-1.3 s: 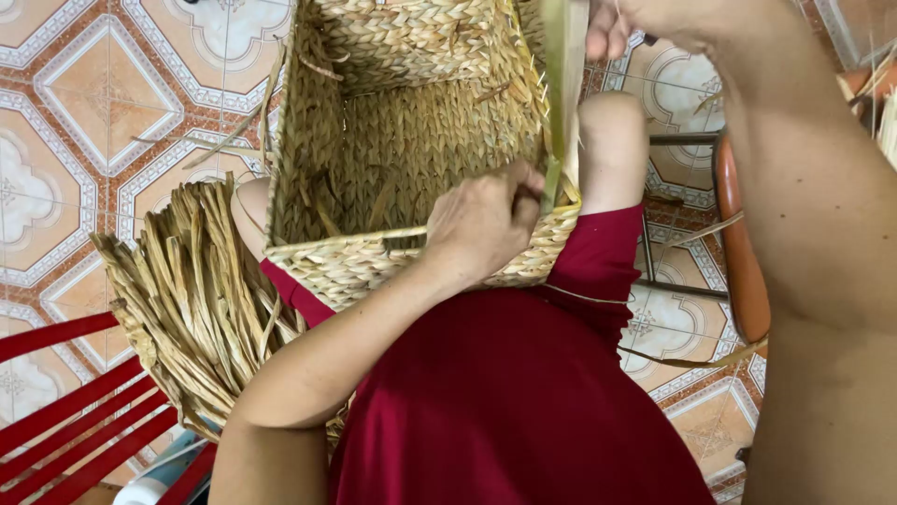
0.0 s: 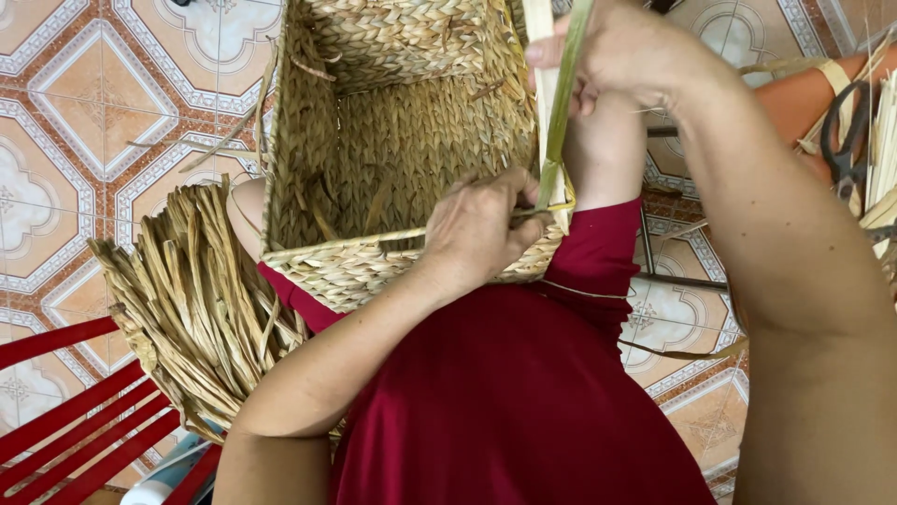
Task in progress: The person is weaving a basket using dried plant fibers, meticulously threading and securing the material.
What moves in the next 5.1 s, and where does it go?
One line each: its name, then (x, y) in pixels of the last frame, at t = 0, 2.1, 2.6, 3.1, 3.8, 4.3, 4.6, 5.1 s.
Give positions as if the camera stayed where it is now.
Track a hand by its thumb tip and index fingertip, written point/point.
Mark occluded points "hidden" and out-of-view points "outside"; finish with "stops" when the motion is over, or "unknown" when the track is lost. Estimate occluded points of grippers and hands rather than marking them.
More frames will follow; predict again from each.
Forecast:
long flat dried fiber strip: (563, 56) (724, 220) (616, 82) (598, 51) (606, 60) (614, 54) (599, 47) (631, 50)
left hand: (538, 216)/(527, 209) (559, 239)/(550, 221) (555, 212)/(550, 206) (549, 213)/(539, 207) (540, 231)/(534, 206) (562, 223)/(544, 204) (555, 210)/(537, 206) (547, 223)/(540, 206)

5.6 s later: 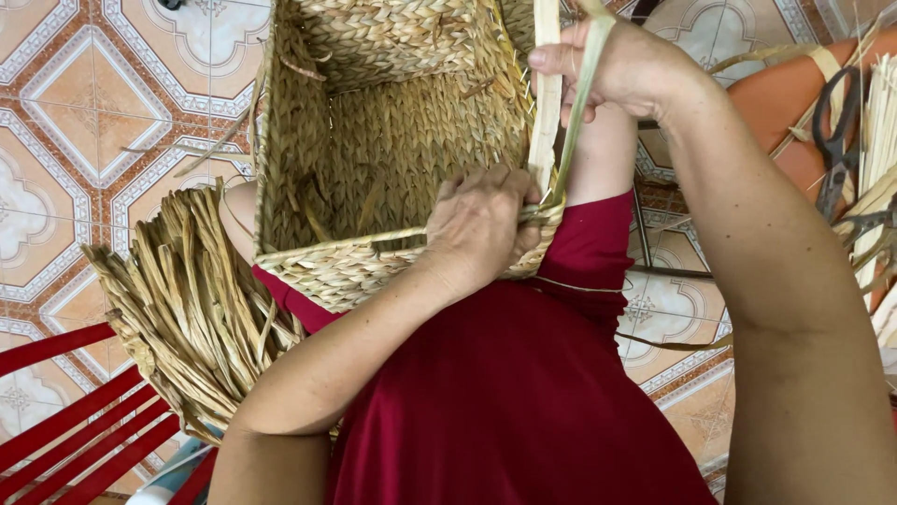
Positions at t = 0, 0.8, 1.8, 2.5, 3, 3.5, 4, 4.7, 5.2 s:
long flat dried fiber strip: (593, 42) (599, 43) (595, 42) (607, 42) (576, 47) (538, 23) (517, 113) (514, 113) (564, 230)
left hand: (530, 228)/(526, 200) (555, 203)/(535, 191) (539, 211)/(530, 202) (550, 209)/(530, 199) (537, 199)/(523, 198) (532, 199)/(519, 198) (530, 200)/(526, 205) stops
right hand: (535, 55)/(544, 79) (537, 55)/(543, 80) (533, 108)/(540, 121) (529, 141)/(534, 152) (557, 178)/(553, 181) (553, 190)/(536, 173) (550, 229)/(555, 211) (587, 251)/(594, 250) (627, 278)/(634, 269)

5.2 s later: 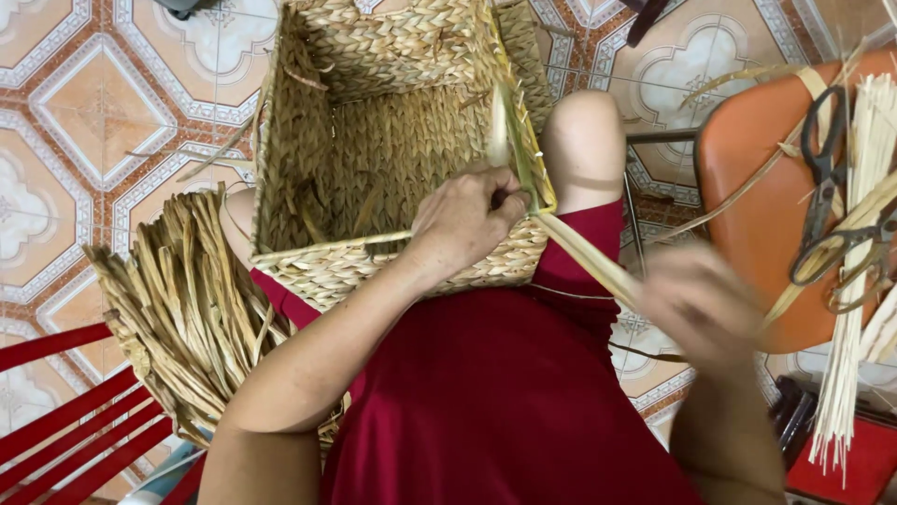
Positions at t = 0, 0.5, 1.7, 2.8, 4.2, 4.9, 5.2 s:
long flat dried fiber strip: (561, 231) (626, 338) (628, 84) (607, 41) (549, 35) (553, 40) (662, 305)
left hand: (521, 203)/(514, 206) (523, 202)/(516, 205) (529, 222)/(523, 205) (525, 220)/(518, 188) (536, 200)/(528, 199) (546, 202)/(533, 199) (540, 202)/(526, 206)
right hand: (622, 278)/(629, 270) (570, 283)/(563, 255) (881, 84)/(841, 105) (534, 41)/(528, 64) (549, 217)/(557, 207) (546, 231)/(555, 234) (666, 310)/(675, 302)

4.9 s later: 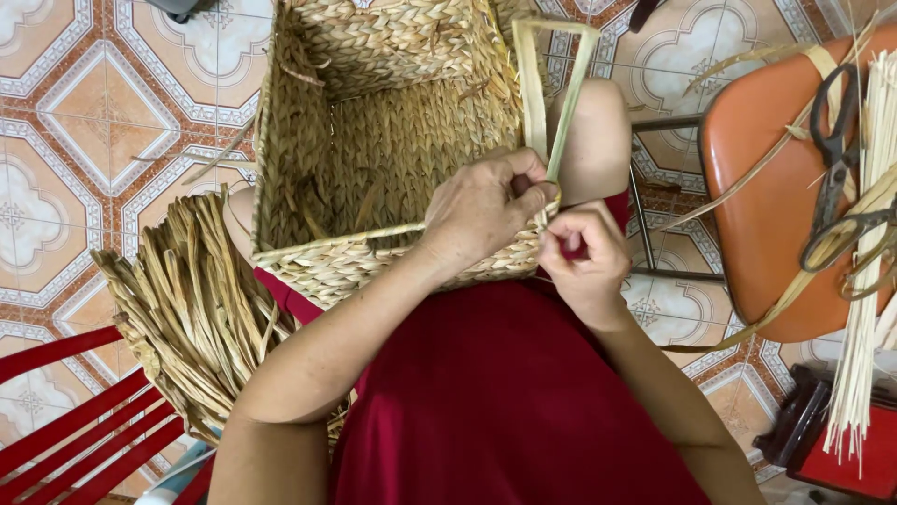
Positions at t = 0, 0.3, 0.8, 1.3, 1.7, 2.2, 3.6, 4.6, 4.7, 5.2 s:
rectangular woven basket: (399, 149) (400, 147) (403, 150) (415, 152) (408, 132) (417, 149) (423, 114) (421, 111) (420, 111) (431, 105)
long flat dried fiber strip: (558, 28) (670, 299) (696, 252) (706, 123) outside outside (468, 30) (331, 4) (314, 24) (307, 51)
left hand: (551, 195)/(538, 192) (545, 195)/(531, 199) (542, 198)/(521, 192) (540, 217)/(543, 204) (503, 210)/(498, 206) (390, 200)/(391, 219) (319, 188)/(316, 168) (333, 178)/(314, 165) (336, 178)/(320, 167) (339, 184)/(324, 172)
right hand: (551, 224)/(561, 228) (674, 304)/(683, 296) (826, 281)/(779, 282) outside outside outside outside (335, 1)/(340, 28) (318, 27)/(327, 56) (312, 61)/(325, 86)

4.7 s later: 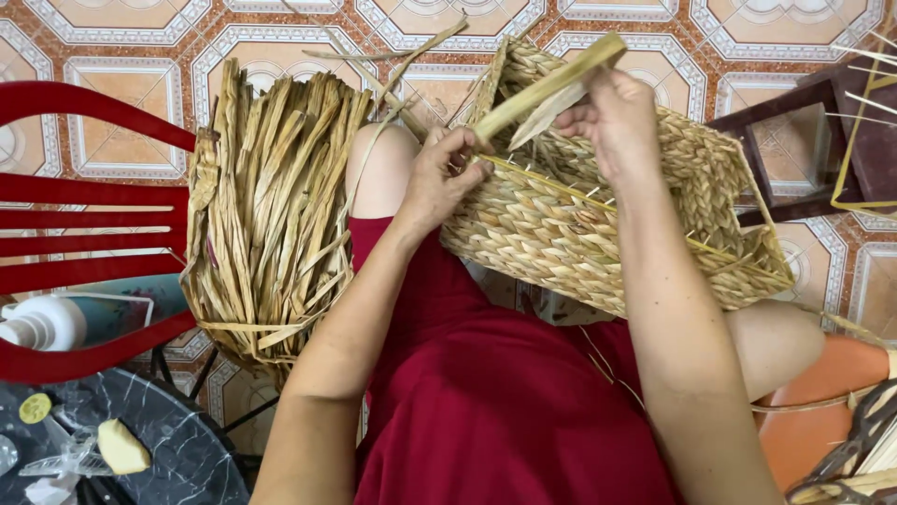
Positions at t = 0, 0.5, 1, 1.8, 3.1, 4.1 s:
long flat dried fiber strip: (596, 59) (560, 65) (540, 65) (500, 70) (527, 116) (452, 227)
left hand: (489, 168)/(484, 149) (477, 171)/(476, 153) (481, 173)/(482, 150) (483, 172)/(476, 150) (478, 153)/(480, 148) (475, 153)/(473, 135)
right hand: (593, 62)/(572, 83) (555, 74)/(539, 96) (545, 80)/(532, 100) (536, 86)/(525, 106) (497, 183)/(507, 161) (478, 205)/(463, 182)

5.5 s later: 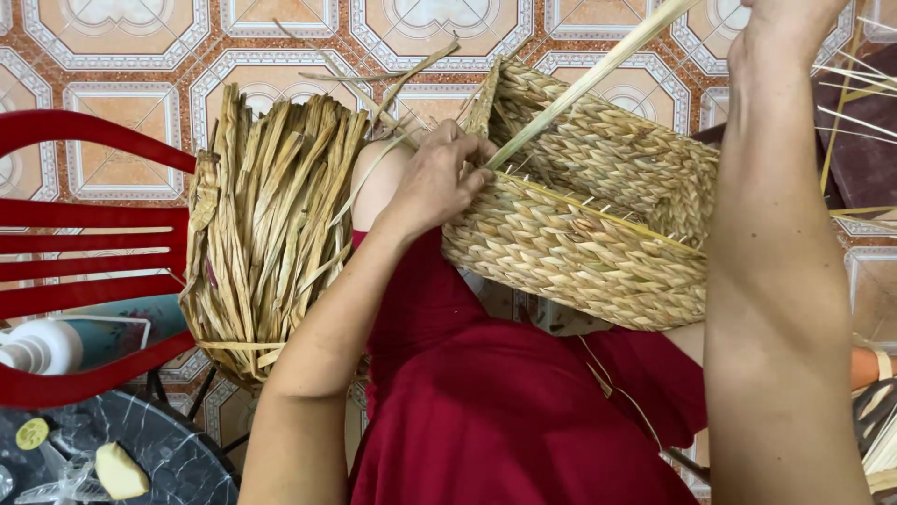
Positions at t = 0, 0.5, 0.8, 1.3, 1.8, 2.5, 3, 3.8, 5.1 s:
long flat dried fiber strip: hidden (621, 53) (640, 47) (615, 62) (583, 73) (552, 82) (511, 129) (479, 252) hidden
left hand: (493, 180)/(489, 165) (567, 143)/(533, 148) (602, 122)/(594, 119) (492, 174)/(482, 160) (482, 183)/(482, 164) (486, 186)/(497, 151) (493, 154)/(483, 164) (493, 156)/(483, 156) (501, 165)/(493, 169)

